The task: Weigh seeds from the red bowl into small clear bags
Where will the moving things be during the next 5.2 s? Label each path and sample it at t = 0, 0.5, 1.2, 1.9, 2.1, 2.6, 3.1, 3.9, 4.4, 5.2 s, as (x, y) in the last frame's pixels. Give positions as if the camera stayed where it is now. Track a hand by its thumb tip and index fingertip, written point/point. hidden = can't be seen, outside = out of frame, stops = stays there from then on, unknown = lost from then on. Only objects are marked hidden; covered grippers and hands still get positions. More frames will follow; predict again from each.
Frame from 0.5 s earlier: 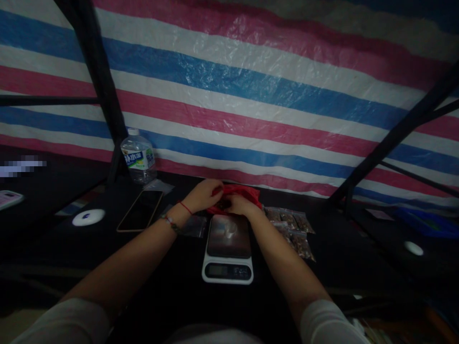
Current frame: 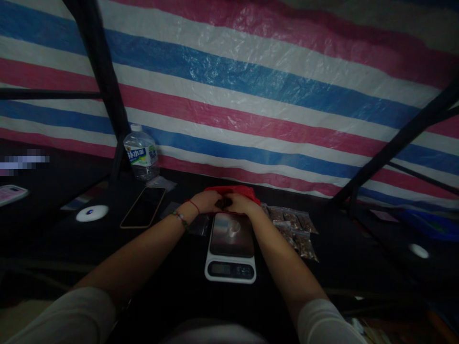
small clear cup: (234, 227) (232, 226) (226, 197) (227, 200) (226, 198) (224, 197) (224, 197) (225, 198) hidden hidden
left hand: (223, 213)/(221, 210) (234, 236)/(239, 223) (228, 202)/(232, 197) (229, 205)/(230, 199) (227, 203)/(229, 197) (226, 201)/(225, 195) (226, 201)/(226, 195) (226, 202)/(228, 197) (222, 193)/(218, 192) (224, 195)/(220, 195)

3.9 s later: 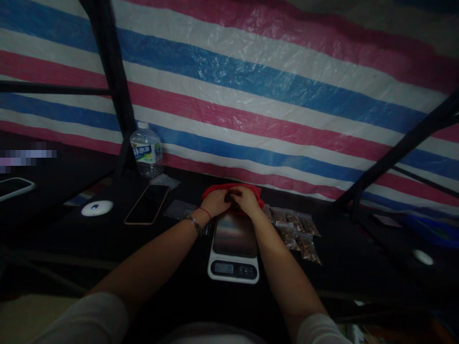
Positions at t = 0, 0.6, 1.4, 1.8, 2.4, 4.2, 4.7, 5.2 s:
left hand: (230, 202)/(232, 197) (226, 192)/(222, 191) (228, 194)/(224, 194) (230, 202)/(229, 200) (231, 202)/(231, 201) (229, 201)/(231, 192) (228, 201)/(229, 193) unknown
right hand: (234, 195)/(228, 191) (221, 208)/(218, 203) (230, 204)/(225, 203) (236, 203)/(230, 202) (233, 197)/(226, 194) (232, 196)/(230, 189) (235, 205)/(232, 200) (239, 203)/(235, 203)

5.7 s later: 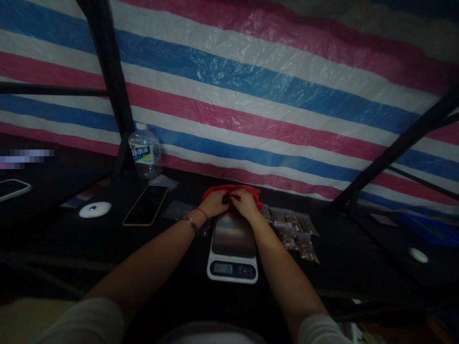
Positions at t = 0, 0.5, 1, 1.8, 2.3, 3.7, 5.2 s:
small clear cup: (226, 199) (227, 199) (227, 199) (227, 198) (236, 210) (238, 227) (246, 206)
small clear zip bag: (204, 228) (204, 228) (204, 228) (204, 228) (204, 228) hidden (227, 199)
left hand: (228, 203)/(232, 198) (228, 203)/(231, 198) (228, 204)/(232, 197) (228, 203)/(232, 195) (236, 222)/(247, 207) (238, 204)/(243, 187) (234, 207)/(236, 194)
right hand: (233, 197)/(228, 195) (237, 197)/(229, 194) (235, 197)/(230, 194) (238, 197)/(231, 194) (243, 196)/(235, 191) (236, 196)/(232, 193) (241, 215)/(240, 201)

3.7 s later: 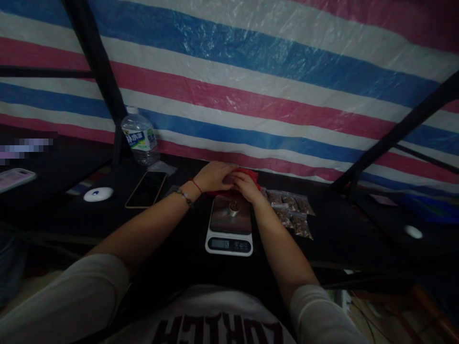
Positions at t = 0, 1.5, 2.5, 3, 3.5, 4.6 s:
small clear cup: (234, 208) (242, 188) (236, 180) (234, 203) stops
small clear zip bag: hidden (222, 181) (223, 179) (209, 175) (208, 170) (214, 189)
left hand: (234, 186)/(239, 169) (230, 190)/(232, 177) (232, 186)/(232, 174) (217, 170)/(217, 160) (215, 176)/(218, 162) (221, 199)/(226, 193)
right hand: (232, 179)/(228, 176) (237, 197)/(236, 184) (236, 186)/(232, 169) (231, 210)/(227, 193) (229, 188)/(222, 183) (233, 194)/(226, 191)

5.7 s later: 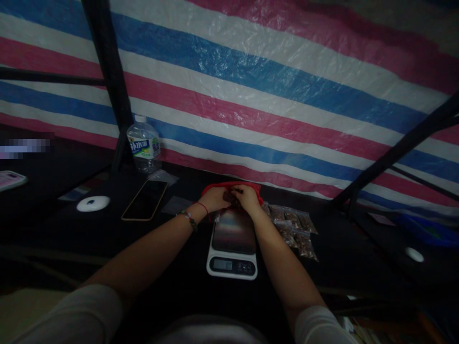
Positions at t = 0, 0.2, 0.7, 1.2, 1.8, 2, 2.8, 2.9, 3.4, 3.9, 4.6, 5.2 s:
left hand: (231, 203)/(233, 203) (232, 203)/(230, 203) (229, 201)/(229, 196) (228, 200)/(227, 195) (229, 202)/(229, 198) (229, 201)/(229, 199) (227, 194)/(226, 190) (228, 195)/(225, 191) (226, 199)/(228, 193) (230, 199)/(230, 196) (228, 202)/(227, 192) (233, 197)/(235, 188)
right hand: (234, 192)/(229, 190) (231, 195)/(225, 190) (236, 191)/(228, 188) (233, 206)/(228, 202) (234, 196)/(230, 194) (231, 193)/(227, 190) (229, 204)/(223, 200) (231, 203)/(224, 201) (234, 198)/(227, 197) (229, 193)/(229, 188) (237, 190)/(230, 189) (243, 191)/(234, 185)

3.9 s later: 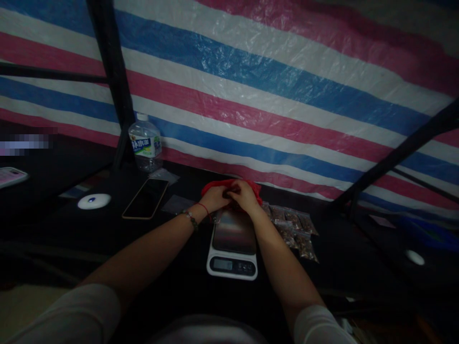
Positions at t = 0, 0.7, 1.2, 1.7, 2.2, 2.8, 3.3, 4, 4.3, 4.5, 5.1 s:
small clear cup: (227, 194) (227, 194) (230, 191) (235, 215) (237, 221) stops
left hand: (231, 199)/(230, 196) (228, 201)/(228, 191) (234, 197)/(236, 188) (234, 224)/(245, 214) unknown
right hand: (230, 192)/(230, 187) (238, 190)/(231, 189) (244, 191)/(235, 184) (243, 194)/(235, 187) (241, 195)/(232, 190) (236, 200)/(233, 198) (239, 207)/(237, 203) (243, 202)/(239, 201) (241, 200)/(237, 198) (240, 198)/(236, 195) (247, 193)/(240, 195)

